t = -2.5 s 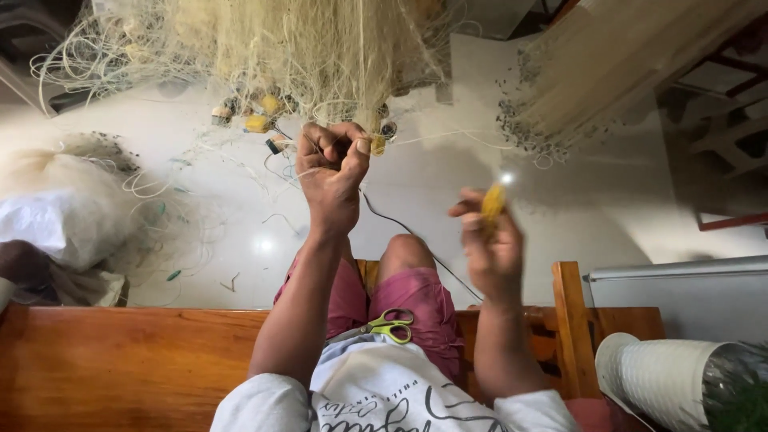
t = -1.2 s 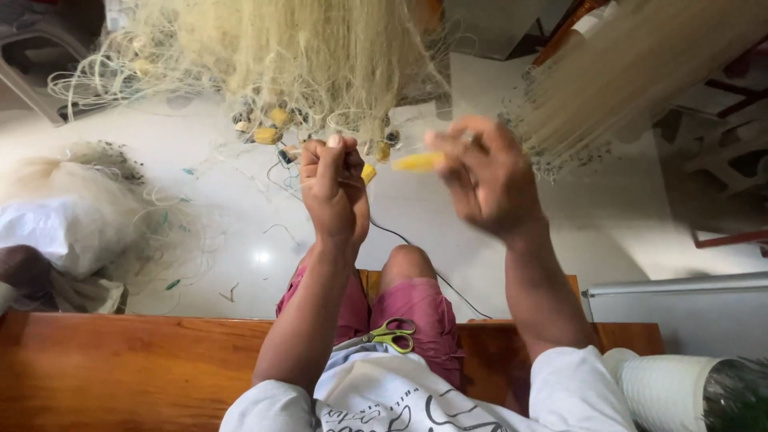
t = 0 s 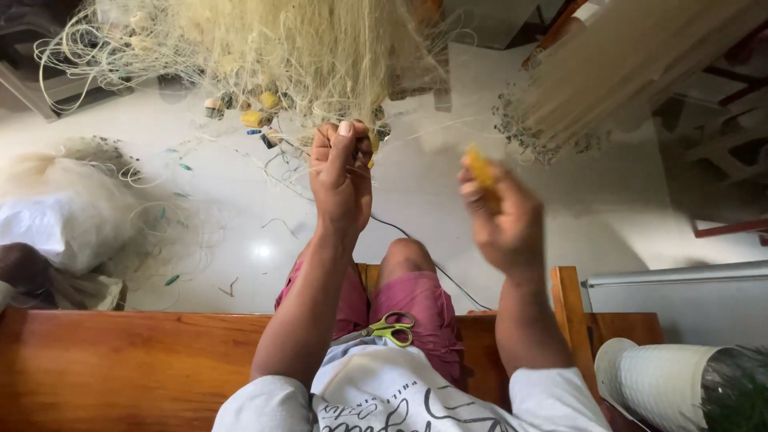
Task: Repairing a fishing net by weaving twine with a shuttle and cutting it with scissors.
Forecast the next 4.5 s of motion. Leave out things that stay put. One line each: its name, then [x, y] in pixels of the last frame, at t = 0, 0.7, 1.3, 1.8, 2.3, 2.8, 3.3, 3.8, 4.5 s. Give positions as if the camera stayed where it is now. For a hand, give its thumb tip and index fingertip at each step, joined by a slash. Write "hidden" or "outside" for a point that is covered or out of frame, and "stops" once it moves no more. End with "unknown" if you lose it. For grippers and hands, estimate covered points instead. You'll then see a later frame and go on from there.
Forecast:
yellow netting shuttle: [482, 172] [466, 260] [426, 123] [516, 177] [436, 222] [429, 242] [424, 187] [415, 118] [359, 180]
net line with yellow float: [371, 160] [375, 169] [379, 176] [371, 174] [363, 171] [354, 168] [321, 167] [338, 184] [349, 176]
left hand: [347, 127]/[341, 145] [383, 149]/[348, 160] [346, 137]/[337, 158] [362, 135]/[355, 157] [351, 137]/[341, 159] [310, 155]/[311, 153] [262, 151]/[264, 145] [313, 169]/[310, 165] [347, 171]/[358, 166]
right hand: [463, 186]/[466, 166] [426, 250]/[408, 239] [412, 124]/[412, 114] [462, 170]/[459, 142] [421, 227]/[414, 218] [403, 230]/[392, 220] [416, 218]/[402, 170] [391, 122]/[395, 109] [363, 186]/[363, 165]

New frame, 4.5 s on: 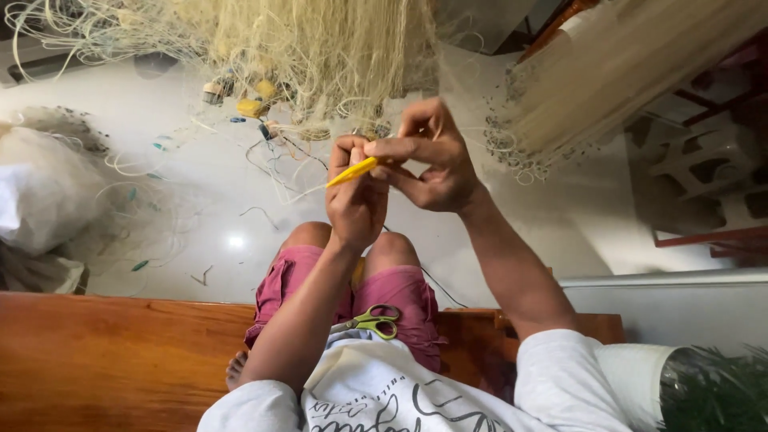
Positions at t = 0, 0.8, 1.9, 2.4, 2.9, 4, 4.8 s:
yellow netting shuttle: [370, 164] [484, 135] [451, 86] [441, 89] hidden [423, 120] [510, 86]
net line with yellow float: [358, 161] [368, 154] hidden hidden hidden hidden [379, 139]
left hand: [355, 156]/[366, 152] [329, 127]/[335, 137] [352, 154]/[342, 151] [357, 156]/[346, 155] [369, 167]/[358, 165] [343, 130]/[342, 151] [355, 123]/[355, 136]
right hand: [373, 171]/[375, 149] [478, 142]/[432, 145] [442, 111]/[457, 83] [411, 106]/[398, 111] [377, 45]/[434, 88] [406, 115]/[417, 109] [506, 118]/[516, 86]

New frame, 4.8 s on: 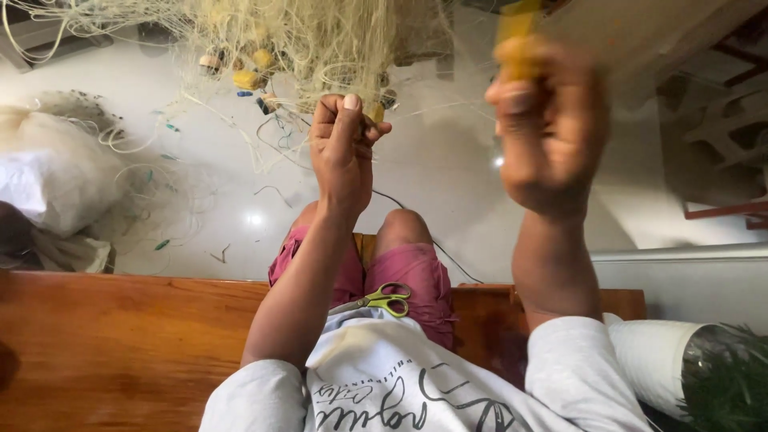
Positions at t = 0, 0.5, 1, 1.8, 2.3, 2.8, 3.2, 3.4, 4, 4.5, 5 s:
yellow netting shuttle: [518, 50] [440, 186] [434, 209] [424, 99] [402, 103] [541, 145] [452, 195] [445, 209] [431, 156] [365, 157] [344, 148]
net line with yellow float: [378, 116] [380, 154] [384, 150] [361, 135] [376, 145] [390, 156] [387, 153] [383, 150] [368, 142] [375, 142] [368, 136]
left hand: [350, 100]/[352, 114] [354, 114]/[351, 127] [379, 108]/[352, 103] [331, 90]/[333, 108] [356, 98]/[357, 113] [377, 119]/[378, 131] [372, 124]/[371, 136] [392, 124]/[370, 134] [391, 183]/[374, 118] [338, 119]/[356, 111] [313, 116]/[337, 115]
right hand: [513, 90]/[526, 51] [429, 197]/[427, 186] [403, 201]/[392, 195] [412, 109]/[417, 85] [402, 119]/[402, 68] [532, 178]/[532, 149] [431, 204]/[428, 188] [421, 210]/[408, 204] [415, 159]/[405, 155] [391, 193]/[413, 142] [402, 306]/[391, 291]

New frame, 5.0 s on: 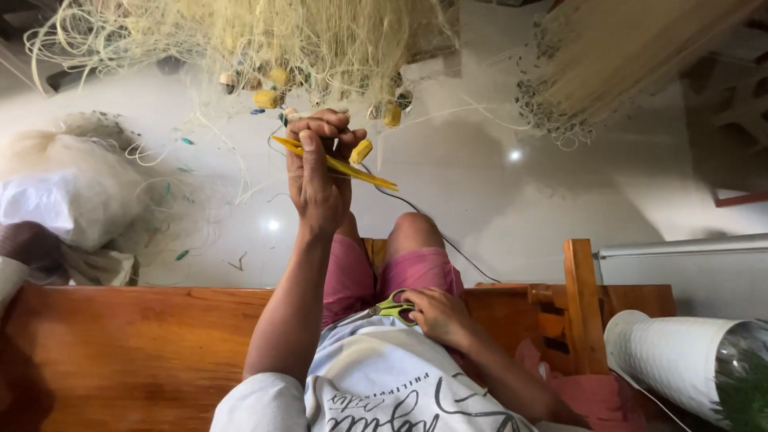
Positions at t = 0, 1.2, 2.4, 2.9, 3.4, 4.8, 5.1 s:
yellow netting shuttle: [336, 164] [353, 170] [321, 152] [352, 180] [386, 191] [629, 109] [586, 111]
green-handled scissors: [386, 308] [448, 133] [405, 290] [398, 315] stops
net line with yellow float: [360, 151] hidden [347, 145] [354, 151] [365, 138] [382, 149] [381, 147]
left hand: [303, 135]/[327, 132] [339, 140]/[350, 147] [282, 122]/[299, 113] [327, 155]/[338, 122] [298, 157]/[316, 150] [388, 162]/[348, 166] [423, 164]/[386, 159]
right hand: [410, 314]/[399, 299] [476, 137]/[465, 103] [429, 309]/[413, 283] [409, 230]/[407, 216] [401, 213]/[399, 188] [620, 124]/[618, 109] [566, 139]/[558, 126]

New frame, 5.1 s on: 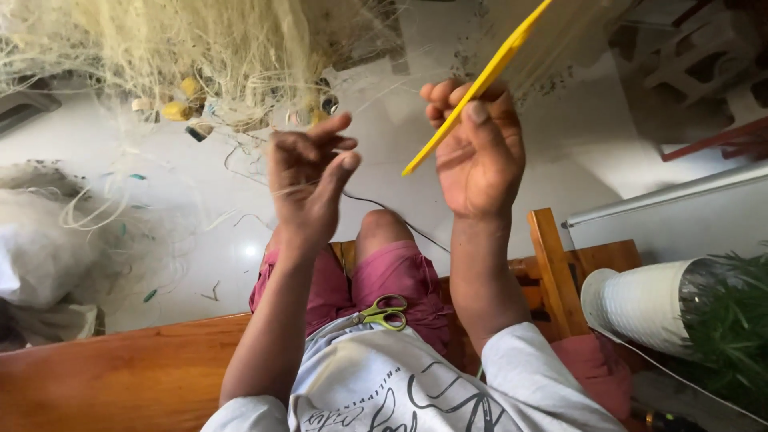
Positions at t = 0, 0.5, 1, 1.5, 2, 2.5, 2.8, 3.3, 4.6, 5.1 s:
yellow netting shuttle: [482, 82] [476, 103] [578, 109] [584, 130] [398, 161] [364, 153] [354, 140] [345, 140] [351, 142] [341, 145]
net line with yellow float: [309, 149] [307, 146] [305, 143] [310, 152] [310, 156] [305, 161] [302, 162] [297, 158] [290, 158] [277, 162]
left hand: [350, 159]/[313, 159] [351, 146]/[308, 153] [331, 158]/[292, 164] [322, 173]/[290, 172] [326, 176]/[288, 178] [296, 171]/[278, 176] [293, 172]/[276, 179] [292, 174]/[276, 184] [306, 175]/[283, 187] [298, 179]/[274, 191]
right hand: [470, 111]/[461, 101] [472, 122]/[458, 110] [586, 124]/[567, 101] [640, 132]/[603, 104] [365, 184]/[368, 150] [332, 162]/[329, 160] [321, 157]/[317, 166] [312, 165]/[311, 166] [313, 163]/[309, 168] [303, 168]/[300, 174]

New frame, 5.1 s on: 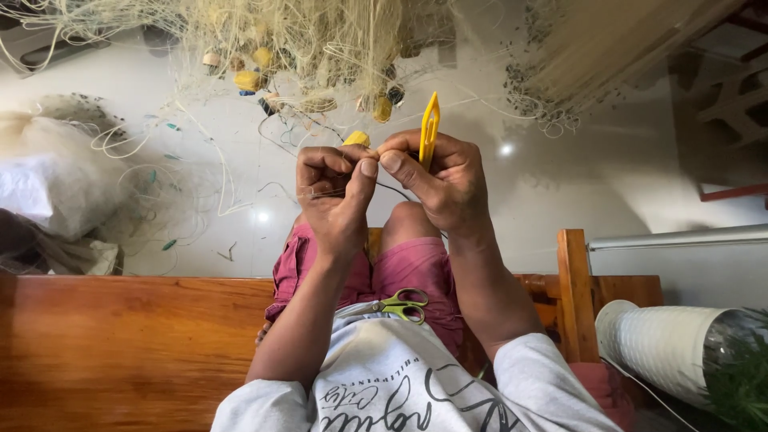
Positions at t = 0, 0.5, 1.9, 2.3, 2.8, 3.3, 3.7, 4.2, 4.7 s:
yellow netting shuttle: [428, 134] [412, 144] [460, 207] [654, 234] [434, 149] [422, 142] [420, 144] [418, 144] [523, 190]
net line with yellow float: [356, 140] [357, 140] [377, 134] [367, 132] [374, 138] [370, 138] [370, 138] [373, 137] [365, 134]
left hand: [371, 161]/[344, 169] [352, 157]/[321, 165] [381, 150]/[347, 161] [369, 148]/[336, 160] [367, 145]/[336, 156] [369, 151]/[338, 160] [376, 149]/[342, 158] stops
right hand: [383, 151]/[379, 157] [417, 142]/[409, 121] [453, 213]/[450, 202] [710, 287]/[755, 251] [448, 158]/[438, 144] [434, 145]/[419, 131] [434, 144]/[420, 135] [428, 162]/[423, 112] [510, 204]/[510, 180]

